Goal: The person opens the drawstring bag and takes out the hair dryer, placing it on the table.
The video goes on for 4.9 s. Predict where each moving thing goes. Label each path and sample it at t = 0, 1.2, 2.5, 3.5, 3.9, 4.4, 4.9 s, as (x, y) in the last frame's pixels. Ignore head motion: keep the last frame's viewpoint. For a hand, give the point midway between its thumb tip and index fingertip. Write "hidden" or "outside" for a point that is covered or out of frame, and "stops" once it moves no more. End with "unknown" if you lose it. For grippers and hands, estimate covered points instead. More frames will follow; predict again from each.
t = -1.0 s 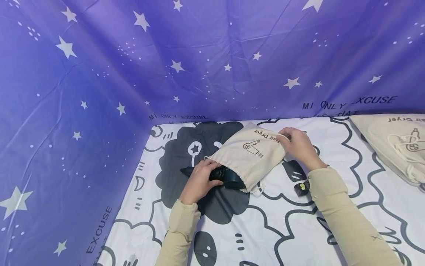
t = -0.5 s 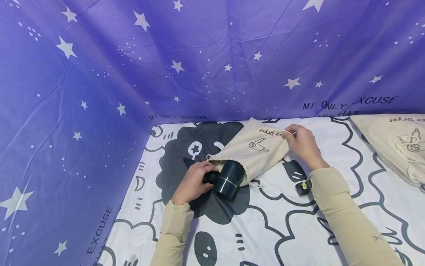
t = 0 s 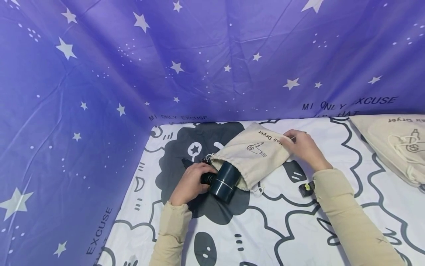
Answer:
dark teal hair dryer: (218, 182) (203, 183) (195, 179) (190, 174) (190, 172) (188, 168) (182, 160)
left hand: (218, 180) (200, 183) (191, 181) (183, 181) (182, 180) (184, 180) (185, 178)
right hand: (288, 138) (297, 137) (298, 140) (297, 140) stops

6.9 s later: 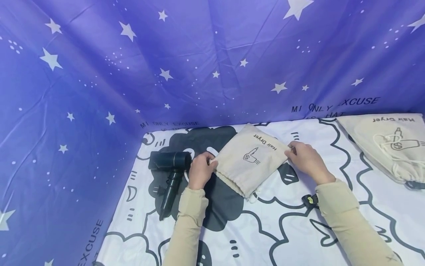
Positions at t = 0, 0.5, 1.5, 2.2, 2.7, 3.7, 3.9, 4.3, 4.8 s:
beige drawstring bag: (250, 159) (244, 163) (234, 170) (227, 172) (220, 177) (215, 183) (213, 183) (214, 184) (215, 188)
left hand: (220, 161) (214, 164) (210, 174) (203, 180) (196, 189) (192, 201) (190, 202) (191, 198) (206, 185)
right hand: (293, 153) (289, 143) (271, 151) (264, 147) (254, 150) (248, 157) (246, 157) (247, 159) (258, 158)

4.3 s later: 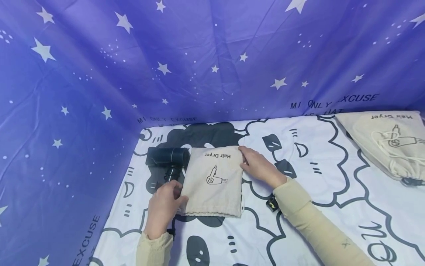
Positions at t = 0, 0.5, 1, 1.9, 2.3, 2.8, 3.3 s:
left hand: (189, 195) (205, 182) (223, 175) (254, 169) (267, 165) (294, 161) (314, 160)
right hand: (246, 155) (256, 155) (278, 155) (307, 158) (322, 158) (349, 157) (379, 159)

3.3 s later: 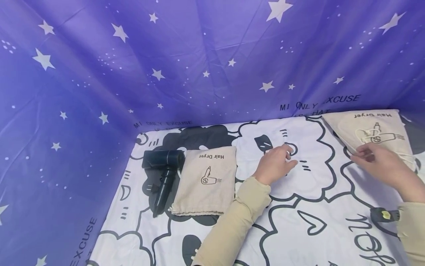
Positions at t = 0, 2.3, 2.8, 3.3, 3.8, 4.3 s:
beige drawstring bag: (371, 135) hidden (371, 137) (370, 137) (367, 137) (361, 138)

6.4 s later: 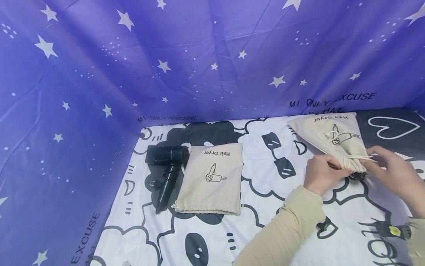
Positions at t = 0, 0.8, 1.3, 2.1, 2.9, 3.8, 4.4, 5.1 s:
beige drawstring bag: (331, 138) (318, 138) (307, 138) (292, 139) (278, 141) (276, 146) stops
left hand: (355, 172) (339, 171) (327, 171) (310, 173) (293, 175) (282, 182) (281, 183) (285, 183)
right hand: (369, 160) (351, 158) (339, 159) (322, 161) (306, 165) (298, 176) (301, 179) (301, 181)

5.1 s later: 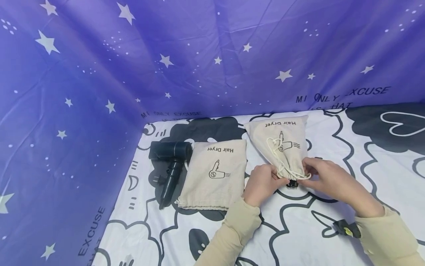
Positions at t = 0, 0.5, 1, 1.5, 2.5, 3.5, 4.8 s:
left hand: (290, 182) (288, 181) (284, 182) (283, 182) (292, 177) (278, 178) (269, 177)
right hand: (307, 180) (310, 180) (311, 179) (313, 177) (307, 172) (306, 175) (316, 175)

